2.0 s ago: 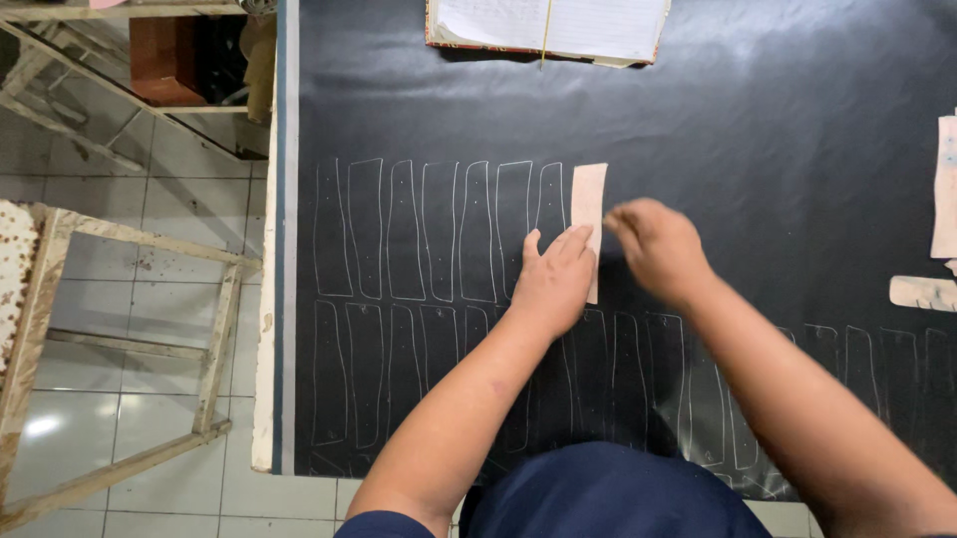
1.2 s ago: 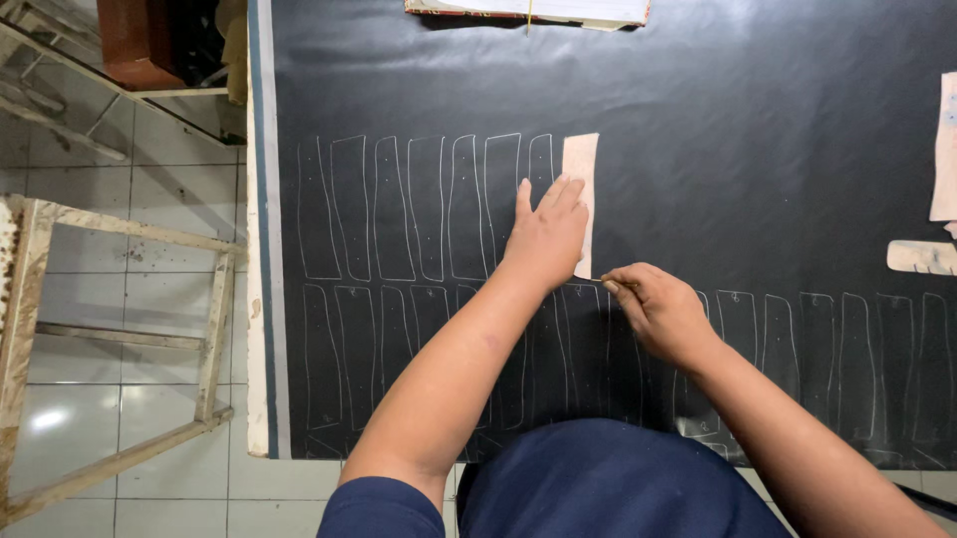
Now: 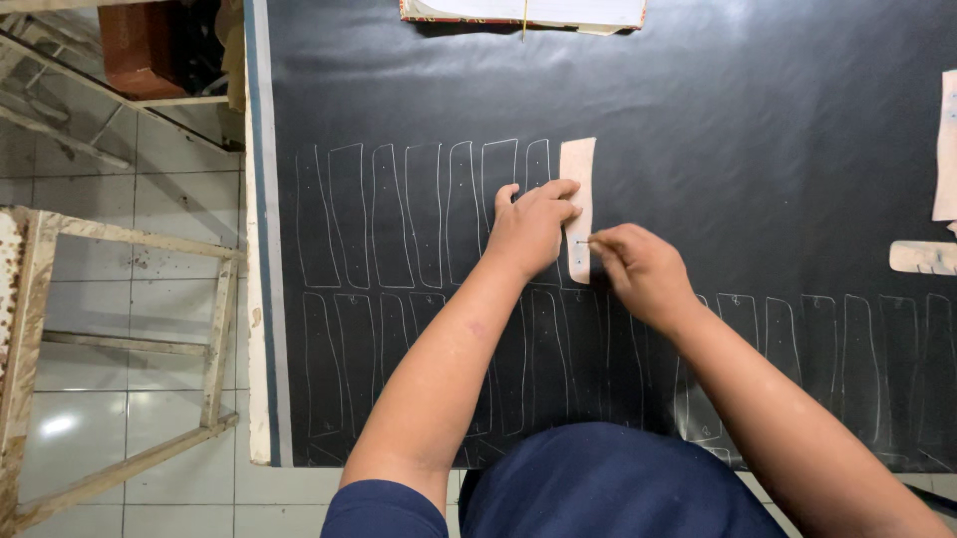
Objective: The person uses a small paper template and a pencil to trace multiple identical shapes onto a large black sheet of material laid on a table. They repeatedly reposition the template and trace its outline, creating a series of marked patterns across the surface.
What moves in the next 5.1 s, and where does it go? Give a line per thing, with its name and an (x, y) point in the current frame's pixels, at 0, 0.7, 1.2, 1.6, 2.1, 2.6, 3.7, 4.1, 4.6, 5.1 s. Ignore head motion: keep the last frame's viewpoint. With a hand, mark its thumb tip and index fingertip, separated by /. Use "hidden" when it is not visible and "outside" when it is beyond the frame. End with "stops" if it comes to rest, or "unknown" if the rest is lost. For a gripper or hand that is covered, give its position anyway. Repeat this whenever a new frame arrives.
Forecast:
pale pink paper template: (579, 209) (578, 209) (577, 211) (575, 216) (650, 187) (627, 212) (613, 214) stops
thin marking pencil: (591, 242) (597, 252) (602, 195) (606, 155) hidden hidden hidden hidden hidden hidden
left hand: (555, 218)/(576, 216) (570, 235)/(581, 209) (569, 236)/(564, 196) (556, 233)/(554, 196) (555, 231)/(553, 193) (579, 247)/(584, 210) (600, 265)/(596, 229) (599, 265)/(596, 230) (599, 265)/(606, 244) (597, 264)/(604, 244)
right hand: (597, 246)/(594, 239) (605, 238)/(601, 236) (580, 197)/(593, 131) (581, 193)/(600, 142) (667, 241)/(678, 234) (639, 263)/(646, 213) (632, 269)/(632, 214) stops

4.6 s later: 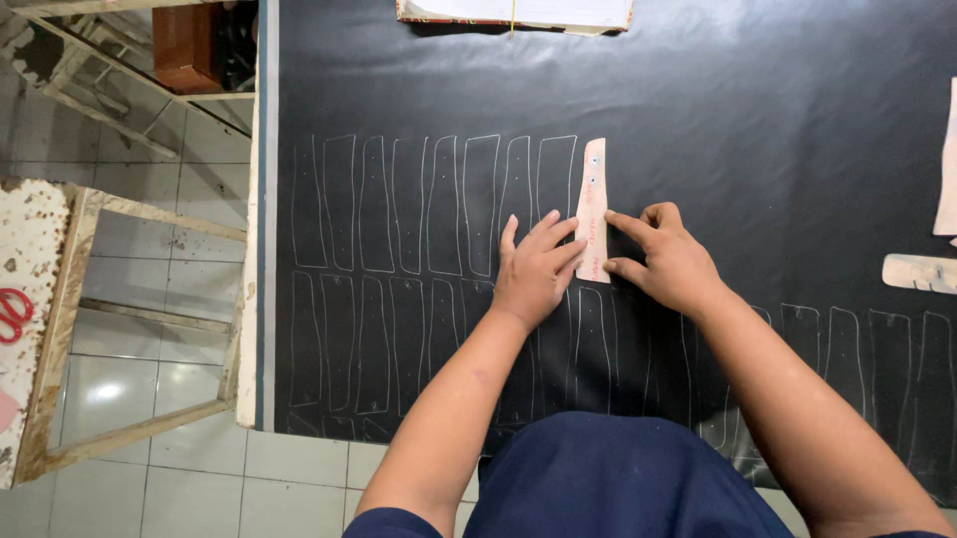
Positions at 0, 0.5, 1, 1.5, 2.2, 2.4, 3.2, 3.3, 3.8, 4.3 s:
thin marking pencil: hidden hidden hidden (587, 196) (593, 142) (599, 132) (617, 257) (617, 272) (618, 283) (588, 275)
left hand: (578, 262)/(586, 242) (576, 261)/(584, 242) (573, 262)/(583, 241) (600, 273)/(580, 229) (595, 267)/(592, 249) (594, 261)/(593, 234) (594, 268)/(593, 236) (595, 266)/(595, 227) (588, 264)/(596, 225) (569, 232)/(594, 223)
right hand: (608, 267)/(612, 214) (607, 265)/(611, 213) (614, 267)/(615, 217) (583, 197)/(587, 194) (591, 132)/(600, 128) (598, 125)/(605, 120) (622, 258)/(630, 254) (626, 276)/(628, 270) (626, 284)/(628, 279) (590, 277)/(595, 270)

